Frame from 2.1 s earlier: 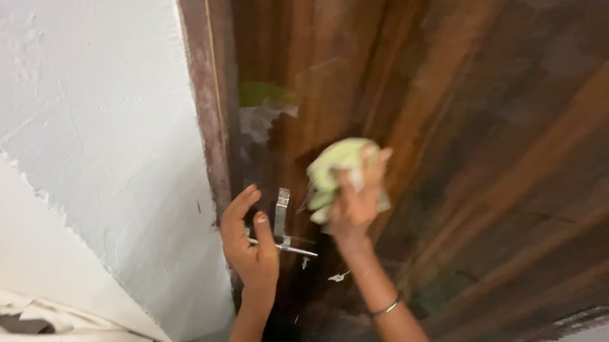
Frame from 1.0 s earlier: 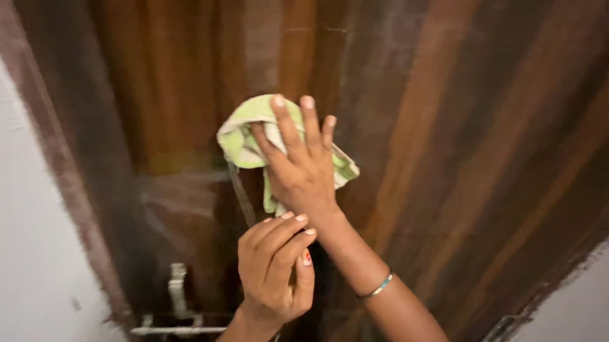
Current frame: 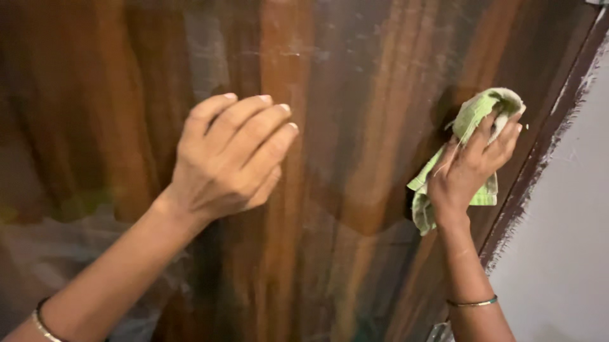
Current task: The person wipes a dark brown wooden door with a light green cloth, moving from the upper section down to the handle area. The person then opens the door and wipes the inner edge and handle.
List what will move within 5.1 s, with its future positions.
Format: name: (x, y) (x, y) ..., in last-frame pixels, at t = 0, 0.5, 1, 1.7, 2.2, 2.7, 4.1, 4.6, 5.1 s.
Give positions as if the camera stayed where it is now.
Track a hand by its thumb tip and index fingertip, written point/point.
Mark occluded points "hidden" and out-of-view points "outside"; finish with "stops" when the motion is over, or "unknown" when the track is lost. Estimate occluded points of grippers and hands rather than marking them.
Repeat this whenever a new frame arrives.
light green cloth: (469, 147) (434, 75) (252, 44) (226, 47) (511, 61) outside outside outside outside
left hand: (277, 148)/(289, 124) (285, 147)/(296, 129) (180, 160)/(185, 146) (258, 171)/(268, 154) (455, 169)/(468, 161) (493, 121)/(534, 87) (172, 60)/outside (168, 60)/outside (166, 60)/outside
right hand: (456, 143)/(492, 114) (421, 86)/(439, 35) (223, 47)/outside (223, 71)/(195, 22) (498, 53)/outside outside outside unknown

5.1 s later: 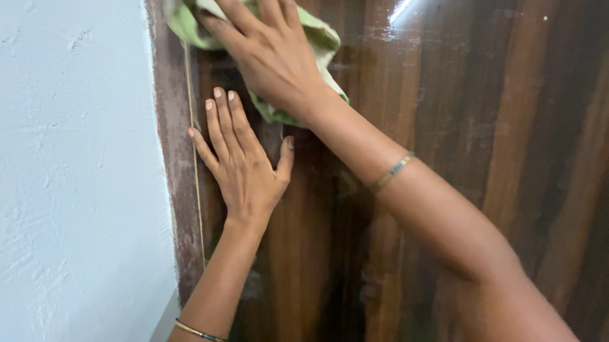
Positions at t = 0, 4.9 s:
light green cloth: (266, 43) outside
left hand: (289, 138)/(229, 96) (483, 98)/(474, 54)
right hand: (247, 45)/(214, 15) outside

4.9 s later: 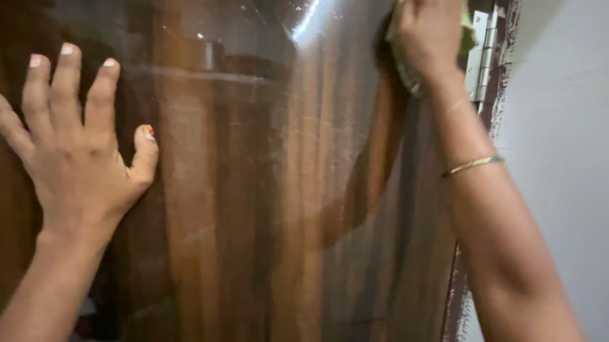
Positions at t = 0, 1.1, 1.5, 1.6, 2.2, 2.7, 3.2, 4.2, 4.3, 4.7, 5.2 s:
light green cloth: (428, 33) (354, 73) (134, 69) (67, 65) outside outside (268, 129) (466, 123) (460, 129) (428, 173) (317, 205)
left hand: (144, 129)/(108, 72) (78, 157)/(14, 82) outside outside outside outside outside (245, 265)/(251, 224) (249, 262)/(256, 223) (272, 264)/(284, 229) (250, 284)/(255, 243)
right hand: outside (312, 88)/(322, 42) (59, 65)/(49, 6) outside outside outside (235, 157)/(248, 111) (423, 154)/(445, 114) (422, 160)/(442, 121) (393, 202)/(407, 168) (288, 241)/(291, 210)

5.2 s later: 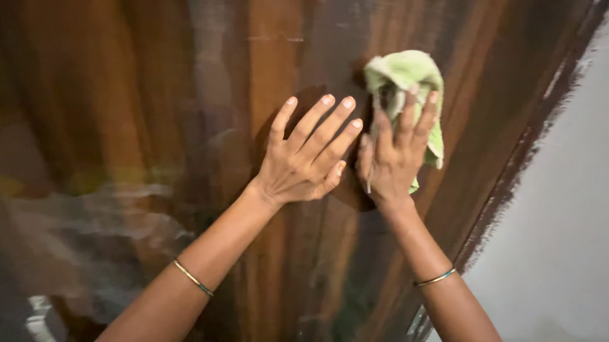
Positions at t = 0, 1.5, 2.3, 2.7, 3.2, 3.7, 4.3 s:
light green cloth: (404, 95) (158, 225) (258, 212) (324, 183) (340, 239) (344, 261) (389, 152)
left hand: (342, 157)/(356, 118) (183, 290)/(143, 231) (238, 219)/(241, 194) (308, 195)/(329, 175) (328, 246)/(345, 232) (329, 269)/(348, 252) (356, 167)/(396, 140)
right hand: (367, 130)/(378, 99) (171, 249)/(147, 243) (274, 229)/(251, 227) (341, 204)/(336, 188) (343, 256)/(348, 243) (334, 284)/(349, 260) (376, 182)/(399, 148)

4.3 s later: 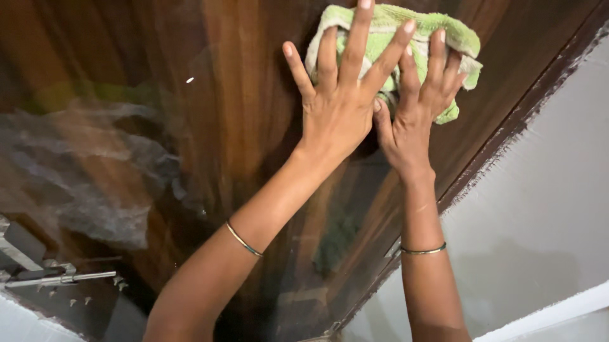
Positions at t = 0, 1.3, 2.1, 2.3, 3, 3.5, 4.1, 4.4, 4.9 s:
light green cloth: (392, 55) (313, 194) (170, 178) (167, 192) (157, 252) (154, 236) (197, 184) (222, 202) (249, 236)
left hand: (349, 76)/(403, 34) (299, 198)/(322, 184) (172, 196)/(158, 165) (173, 210)/(152, 181) (152, 260)/(156, 242) (134, 232)/(118, 209) (174, 199)/(172, 181) (197, 215)/(191, 199) (242, 248)/(240, 229)
right hand: (371, 97)/(407, 50) (287, 238)/(324, 199) (168, 230)/(159, 185) (166, 238)/(153, 198) (181, 278)/(167, 252) (174, 242)/(185, 218) (208, 207)/(203, 187) (231, 221)/(220, 205) (246, 263)/(250, 241)

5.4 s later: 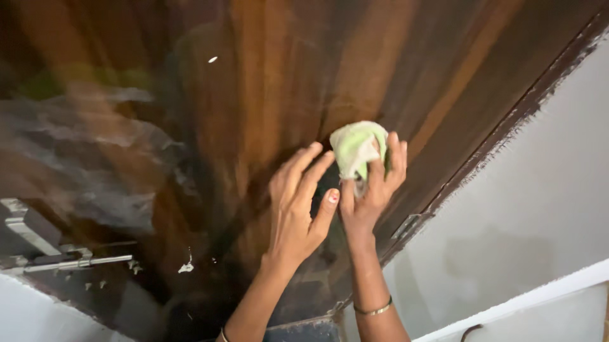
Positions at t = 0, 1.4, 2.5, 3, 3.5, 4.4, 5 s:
light green cloth: (359, 150) (359, 156) (377, 212) (331, 181) (324, 211) (322, 180) (322, 208)
left hand: (334, 192)/(324, 156) (318, 195)/(297, 151) (313, 195)/(298, 156) (306, 198)/(301, 159) (299, 210)/(301, 159) (295, 215)/(295, 170) (292, 213)/(295, 169)
right hand: (350, 173)/(369, 147) (368, 173)/(371, 149) (378, 221)/(387, 205) (333, 198)/(338, 173) (328, 226)/(328, 203) (327, 199)/(324, 172) (325, 222)/(325, 198)

